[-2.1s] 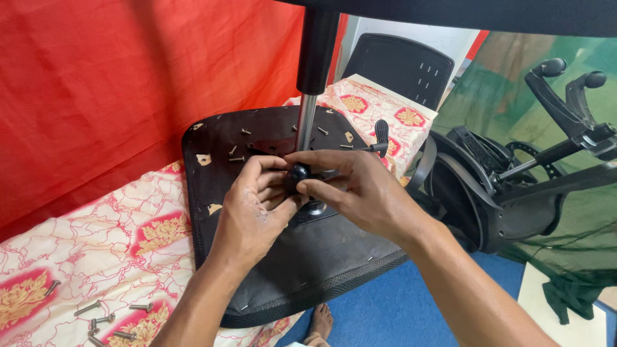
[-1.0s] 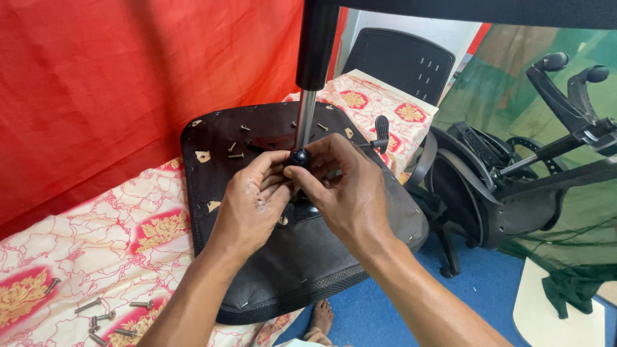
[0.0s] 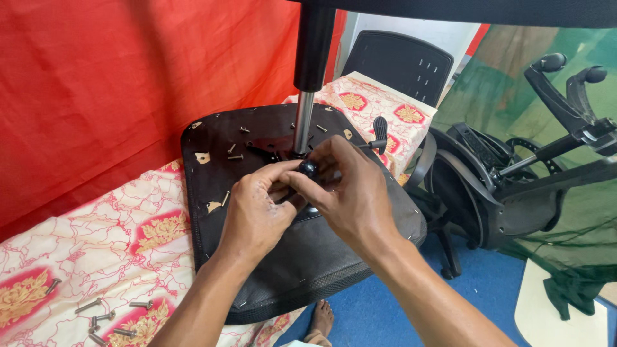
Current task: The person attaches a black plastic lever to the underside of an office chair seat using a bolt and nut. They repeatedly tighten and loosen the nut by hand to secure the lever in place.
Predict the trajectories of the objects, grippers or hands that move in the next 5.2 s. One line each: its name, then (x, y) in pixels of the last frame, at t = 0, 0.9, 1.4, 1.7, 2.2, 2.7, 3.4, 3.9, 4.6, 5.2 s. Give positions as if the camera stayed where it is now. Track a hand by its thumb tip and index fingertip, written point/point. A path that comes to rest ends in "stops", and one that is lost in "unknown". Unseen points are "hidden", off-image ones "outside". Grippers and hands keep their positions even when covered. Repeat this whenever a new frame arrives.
right hand: (289, 176)/(311, 159) (298, 182)/(304, 149) (293, 174)/(321, 173) (298, 183)/(293, 156) (294, 175)/(325, 177) (299, 184)/(306, 164) (309, 183)/(311, 163) (299, 176)/(295, 148) (301, 180)/(306, 156) (289, 179)/(318, 168)

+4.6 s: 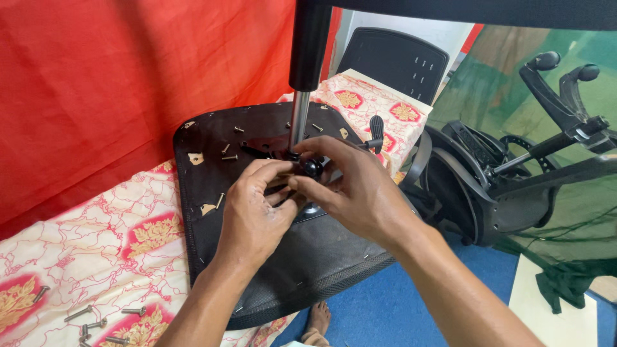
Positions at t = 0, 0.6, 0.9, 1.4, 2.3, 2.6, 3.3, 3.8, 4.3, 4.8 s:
black round-handled screwdriver: (311, 171) (303, 172) (299, 168) (299, 168) (302, 170) (307, 178) (312, 176) (298, 175) (299, 171) (295, 178)
left hand: (302, 191)/(297, 163) (297, 201)/(306, 171) (305, 195)/(289, 165) (300, 191)/(292, 165) (311, 197)/(295, 171) (305, 207)/(301, 172) (299, 204)/(298, 175) (299, 200)/(289, 165) (297, 195)/(295, 171) (299, 201)/(282, 172)
right hand: (298, 181)/(303, 156) (286, 180)/(315, 168) (297, 179)/(294, 152) (293, 179)/(294, 150) (294, 181)/(301, 162) (285, 186)/(310, 170) (294, 183)/(315, 164) (283, 182)/(312, 178) (297, 183)/(297, 159) (284, 190)/(287, 158)

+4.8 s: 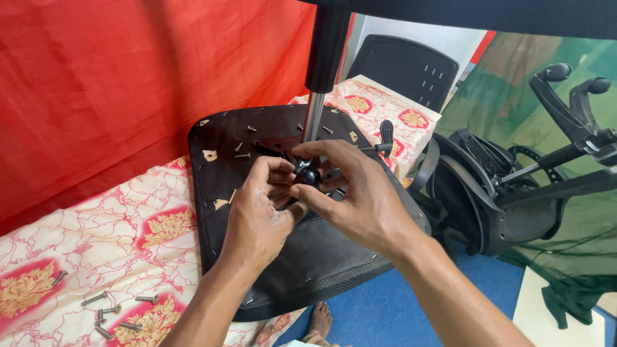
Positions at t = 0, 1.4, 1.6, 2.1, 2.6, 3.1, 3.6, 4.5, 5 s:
black round-handled screwdriver: (307, 177) (314, 184) (311, 185) (314, 170) (322, 165) (317, 171) (321, 178) (317, 178) (323, 169)
left hand: (309, 200)/(293, 171) (314, 209)/(305, 188) (312, 211)/(304, 178) (312, 194)/(308, 170) (314, 190)/(298, 163) (320, 193)/(306, 170) (320, 203)/(308, 172) (321, 204)/(308, 173) (320, 190)/(317, 166)
right hand: (296, 188)/(300, 157) (312, 193)/(308, 176) (303, 194)/(314, 180) (312, 178)/(318, 162) (320, 175)/(318, 158) (320, 181)/(311, 155) (321, 188)/(313, 159) (309, 186)/(318, 169) (315, 176)/(321, 161)

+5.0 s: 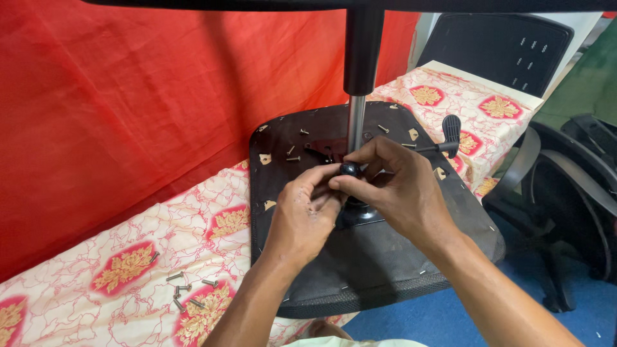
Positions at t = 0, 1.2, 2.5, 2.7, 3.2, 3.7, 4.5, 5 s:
black round-handled screwdriver: (349, 172) (354, 176) (350, 178) (346, 181) (339, 185) (343, 183) (348, 185) (343, 178)
left hand: (347, 193)/(346, 168) (353, 201)/(341, 178) (354, 202)/(343, 175) (349, 204)/(336, 179) (349, 202)/(338, 175) (357, 209)/(336, 178) (349, 203)/(327, 172) (343, 202)/(332, 171)
right hand: (337, 180)/(347, 164) (343, 185)/(354, 168) (340, 186)/(354, 175) (344, 193)/(336, 162) (330, 197)/(345, 179) (342, 193)/(343, 174) (332, 198)/(353, 182) (344, 190)/(343, 165)

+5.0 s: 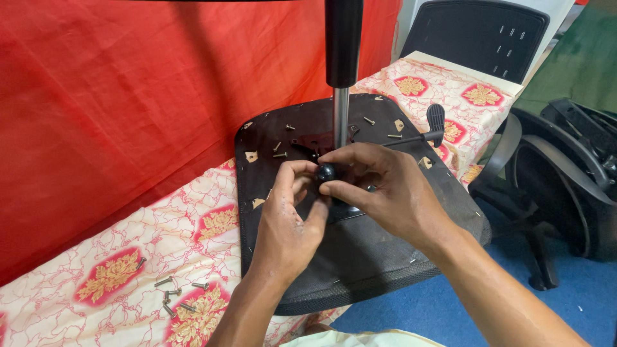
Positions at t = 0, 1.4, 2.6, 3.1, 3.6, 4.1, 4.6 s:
black round-handled screwdriver: (325, 174) (321, 186) (322, 184) (325, 188) (322, 187) (331, 184) (322, 190)
right hand: (326, 187)/(324, 161) (311, 200)/(309, 174) (319, 198)/(322, 174) (320, 203)/(323, 179) (319, 204)/(320, 178) (323, 199)/(331, 173) (313, 204)/(324, 185)

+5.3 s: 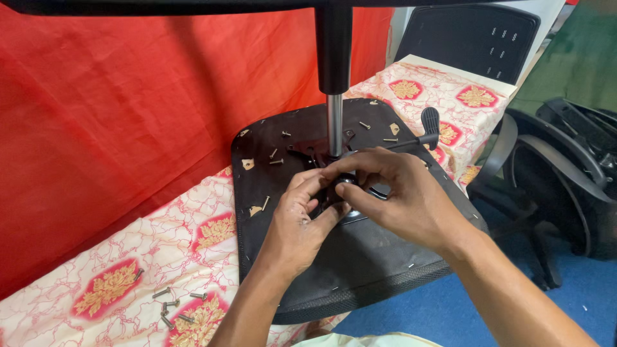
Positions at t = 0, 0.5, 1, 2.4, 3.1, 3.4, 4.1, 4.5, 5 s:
black round-handled screwdriver: (343, 184) (341, 188) (330, 181) (325, 193) (327, 191) (335, 188) (331, 179) (322, 179) (316, 177)
left hand: (345, 207)/(343, 179) (344, 208)/(325, 182) (337, 214)/(324, 170) (334, 218)/(312, 183) (338, 217)/(316, 184) (331, 209)/(322, 181) (331, 202)/(315, 168) (331, 202)/(314, 164) (321, 201)/(317, 180)
right hand: (342, 189)/(329, 175) (321, 197)/(343, 182) (322, 194)/(336, 174) (319, 207)/(331, 187) (317, 202)/(333, 185) (324, 199)/(330, 176) (324, 190)/(331, 167) (318, 190)/(319, 174) (300, 190)/(330, 167)

